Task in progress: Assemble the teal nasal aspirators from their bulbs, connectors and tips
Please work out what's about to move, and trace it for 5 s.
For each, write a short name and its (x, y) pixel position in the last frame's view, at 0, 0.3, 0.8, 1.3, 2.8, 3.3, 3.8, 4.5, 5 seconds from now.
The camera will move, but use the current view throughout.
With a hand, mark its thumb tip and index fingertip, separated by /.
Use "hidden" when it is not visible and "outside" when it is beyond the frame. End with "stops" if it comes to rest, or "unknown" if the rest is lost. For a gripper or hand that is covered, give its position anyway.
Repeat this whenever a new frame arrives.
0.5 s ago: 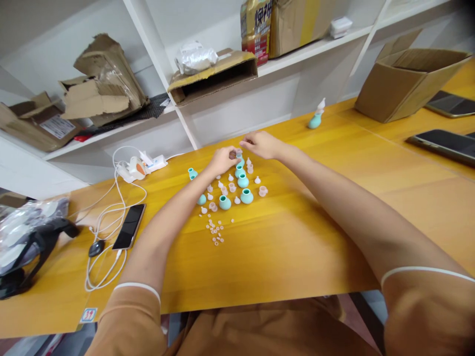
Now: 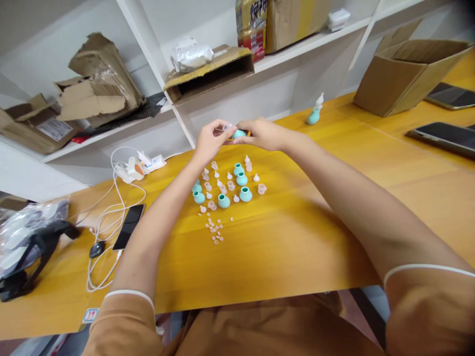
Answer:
teal aspirator bulb: (239, 135) (235, 145) (235, 143) (233, 157) stops
clear connector: (229, 130) (225, 137) (223, 138) (225, 163) (226, 169) stops
teal aspirator bulb: (313, 118) (313, 118) (313, 118) (313, 118) (314, 116) (229, 141) (209, 185) (225, 206) (234, 203)
clear connector: (318, 108) (318, 108) (318, 108) (318, 108) hidden (230, 123) (204, 167) (219, 197) (228, 192)
white aspirator tip: (320, 100) (320, 100) (320, 100) (320, 100) (324, 90) (229, 110) (201, 153) (215, 190) (223, 183)
left hand: (236, 127)/(233, 130) (233, 134)/(230, 139) (225, 139)/(223, 135) (222, 167)/(229, 165) unknown
right hand: (232, 143)/(235, 140) (228, 151)/(229, 152) (230, 146)/(228, 142) (234, 159)/(229, 155) (316, 105)/(317, 96) (224, 128)/(225, 119) (195, 174)/(199, 155) (217, 204)/(214, 195) (223, 198)/(224, 190)

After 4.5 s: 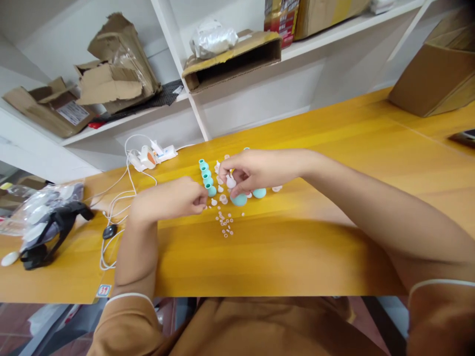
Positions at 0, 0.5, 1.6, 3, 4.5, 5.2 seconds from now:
teal aspirator bulb: (239, 198) (249, 197) (188, 173) hidden (235, 154) (235, 154)
clear connector: (234, 189) (243, 185) (203, 163) hidden (232, 146) (234, 146)
white aspirator tip: (230, 181) (238, 176) (225, 158) (262, 138) hidden hidden
right hand: (232, 196)/(230, 187) (239, 190)/(239, 182) (227, 151)/(230, 143) (259, 135)/(260, 135) (230, 146)/(233, 144) (229, 144)/(237, 147)

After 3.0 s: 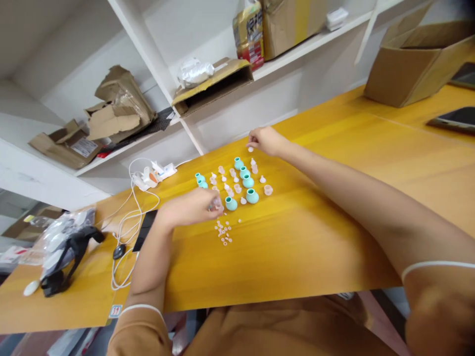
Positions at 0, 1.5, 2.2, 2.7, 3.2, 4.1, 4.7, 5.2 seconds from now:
clear connector: hidden (224, 159) (225, 159) (226, 159) (228, 160) (223, 156) (234, 157) (232, 159)
white aspirator tip: (251, 148) hidden hidden hidden hidden (246, 160) stops
right hand: (248, 146)/(249, 145) (223, 159)/(226, 156) (222, 157)/(231, 158) (222, 159)/(231, 159) (229, 161)/(230, 160) (222, 153)/(227, 154) (234, 160)/(237, 158) (238, 151)/(247, 150)

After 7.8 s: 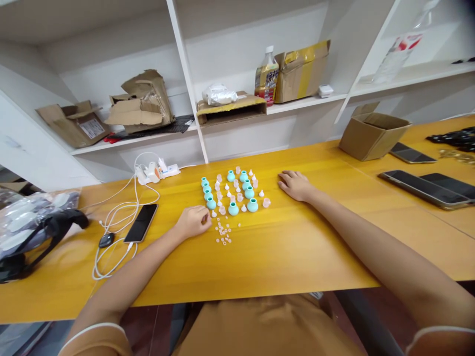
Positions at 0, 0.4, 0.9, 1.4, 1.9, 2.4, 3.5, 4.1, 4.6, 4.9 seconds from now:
left hand: (207, 217)/(206, 221) (206, 219)/(209, 221) (213, 225)/(217, 227) (211, 224)/(219, 218) (211, 226)/(219, 227) (217, 247)/(219, 227) (223, 244)/(220, 230) (221, 244)/(221, 231) (202, 235)/(204, 232) (207, 228)/(206, 229)
right hand: (278, 181)/(278, 176) (278, 181)/(277, 175) (278, 180)/(277, 176) (263, 196)/(261, 200) (242, 228)/(227, 222) (238, 229)/(226, 224) (241, 233)/(233, 226) (236, 240)/(228, 227) (214, 245)/(216, 242) (219, 236)/(212, 239)

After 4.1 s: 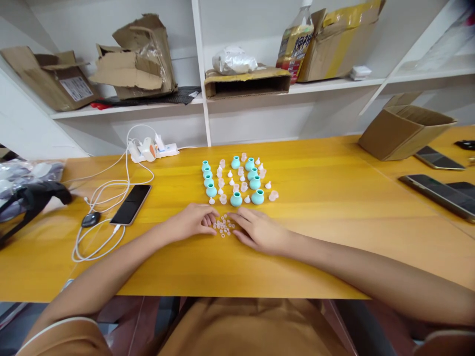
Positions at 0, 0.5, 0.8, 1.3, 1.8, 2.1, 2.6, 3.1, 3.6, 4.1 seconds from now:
left hand: (218, 235)/(219, 221) (198, 223)/(199, 219) (203, 217)/(202, 216) (205, 222)/(202, 221) (226, 232)/(224, 225) (226, 231)/(225, 224) (221, 228)/(221, 228) (224, 224)/(225, 222) (224, 223)/(228, 221) (220, 221)/(225, 221)
right hand: (234, 232)/(227, 217) (210, 235)/(212, 232) (216, 226)/(208, 228) (228, 207)/(221, 215) (230, 231)/(227, 227) (231, 230)/(230, 225) (235, 230)/(235, 227) (235, 228)/(233, 226) (237, 224)/(235, 225) (231, 222)/(230, 221)

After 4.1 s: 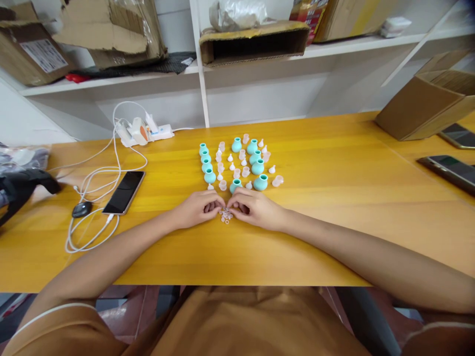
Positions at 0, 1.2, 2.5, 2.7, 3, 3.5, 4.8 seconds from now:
right hand: (230, 210)/(229, 209) (234, 212)/(233, 211) (235, 215)/(229, 214) (237, 211)/(228, 211) (239, 209)/(231, 210) (250, 194)/(247, 200) (283, 169)/(269, 171)

